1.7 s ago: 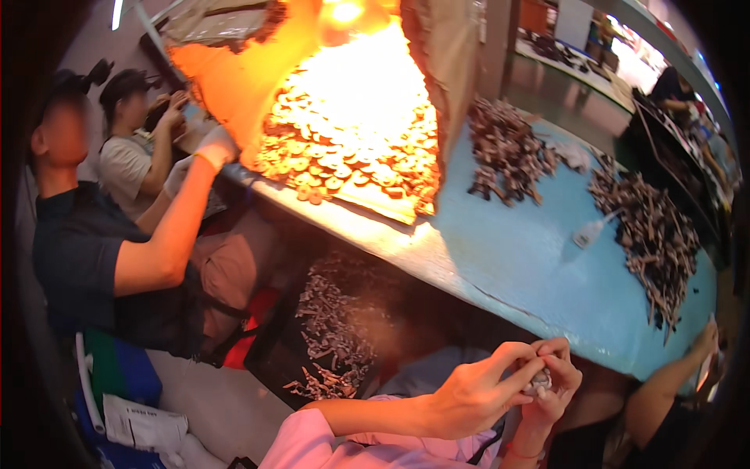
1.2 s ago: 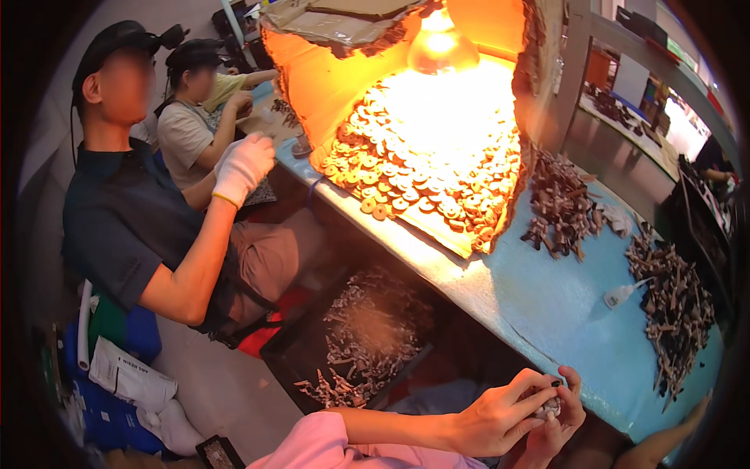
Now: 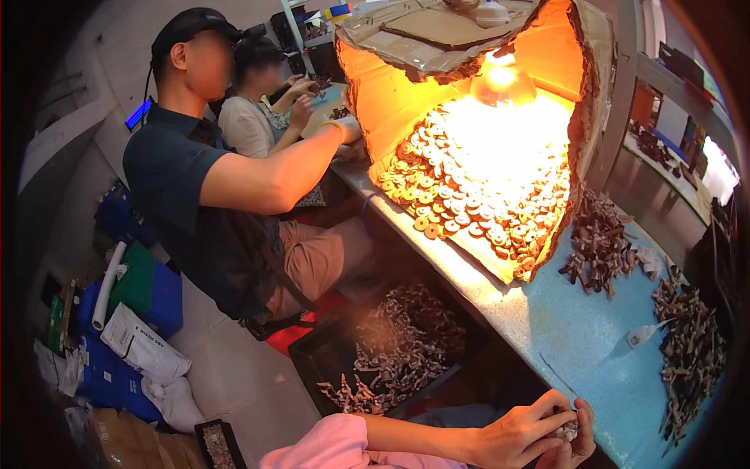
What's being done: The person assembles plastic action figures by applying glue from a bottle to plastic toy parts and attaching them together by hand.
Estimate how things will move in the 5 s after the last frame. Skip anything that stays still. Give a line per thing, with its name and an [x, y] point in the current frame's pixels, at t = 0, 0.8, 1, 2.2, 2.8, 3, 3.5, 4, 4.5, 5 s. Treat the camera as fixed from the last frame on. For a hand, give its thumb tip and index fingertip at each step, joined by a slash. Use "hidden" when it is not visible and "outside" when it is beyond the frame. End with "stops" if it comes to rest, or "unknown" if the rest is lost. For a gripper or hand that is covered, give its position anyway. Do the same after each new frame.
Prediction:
plastic action figure with sword: [566, 430] [565, 438] [558, 433] [560, 415] [563, 399] [600, 335] hidden hidden hidden hidden
left hand: [560, 442]/[574, 424] [551, 446]/[573, 421] [543, 441]/[564, 421] [550, 390]/[559, 416] [559, 372]/[570, 393] [595, 312]/[601, 330] [638, 217]/[631, 234] [592, 322]/[605, 316] [526, 401]/[543, 401] [527, 417]/[543, 418]
right hand: [564, 440]/[578, 410] [561, 444]/[570, 413] [554, 446]/[566, 407] [557, 448]/[587, 425] [573, 444]/[597, 425] [578, 446]/[597, 428] [567, 446]/[584, 431] [631, 436]/[638, 424] [662, 383]/[669, 368] [656, 391]/[661, 381]

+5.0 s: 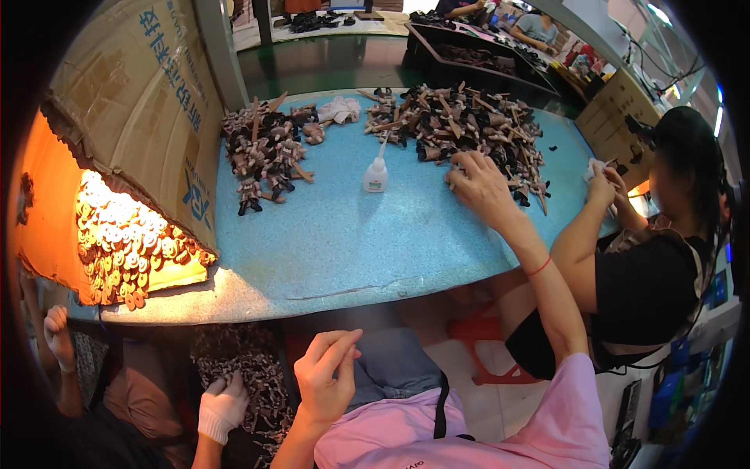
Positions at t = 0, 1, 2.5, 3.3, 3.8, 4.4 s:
plastic action figure with sword: [458, 171] [439, 207] [332, 327] [306, 345] stops
white glue bottle with long nozzle: [375, 176] [375, 176] [428, 262] [420, 382] [409, 386] [411, 383]
left hand: [346, 347]/[358, 335] [395, 316]/[403, 295] [336, 337]/[316, 320] [312, 346]/[291, 348] stops
right hand: [458, 190]/[452, 180] [441, 227]/[430, 192] [449, 274]/[430, 261] [403, 402]/[418, 366] [397, 404]/[415, 368] [394, 402]/[407, 367]

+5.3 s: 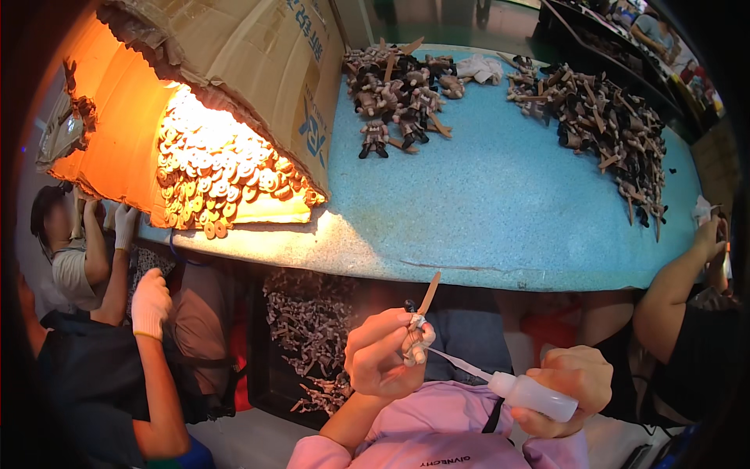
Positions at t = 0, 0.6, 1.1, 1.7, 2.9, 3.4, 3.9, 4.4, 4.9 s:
plastic action figure with sword: [415, 338] [412, 341] [414, 342] [415, 340] hidden [416, 338] [417, 338] [414, 335] [415, 305]
white glue bottle with long nozzle: [534, 397] [531, 402] [535, 399] [535, 397] [519, 408] [527, 403] [528, 403] [544, 389] [599, 266]
right hand: [497, 409]/[527, 381] [502, 421]/[532, 382] [508, 414]/[536, 379] [507, 413]/[537, 377] [487, 421]/[518, 392] [502, 418]/[528, 385] [502, 418]/[529, 385] [506, 402]/[539, 370] [598, 282]/[584, 251]

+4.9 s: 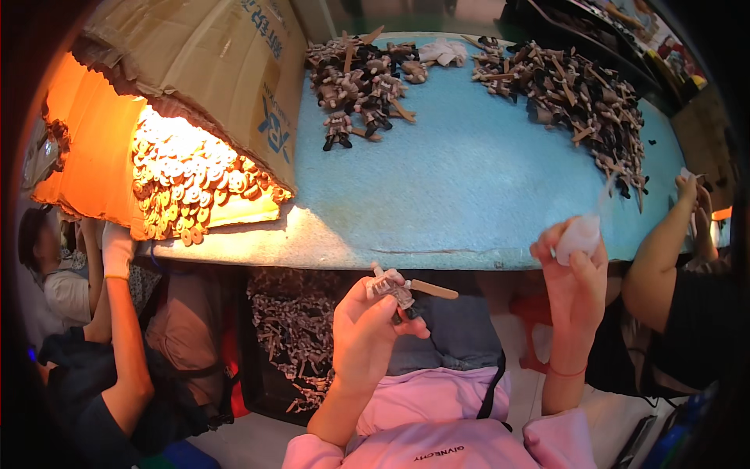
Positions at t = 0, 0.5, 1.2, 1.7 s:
plastic action figure with sword: [390, 291] [377, 289] [367, 305] [363, 312]
white glue bottle with long nozzle: [579, 238] [501, 144] [509, 136] hidden
left hand: [384, 302]/[394, 283] [377, 300]/[378, 284] [373, 320]/[361, 307] [373, 327]/[357, 310]
right hand: [578, 255]/[562, 224] [497, 157]/[503, 141] [479, 173]/[469, 158] [378, 121]/[364, 116]

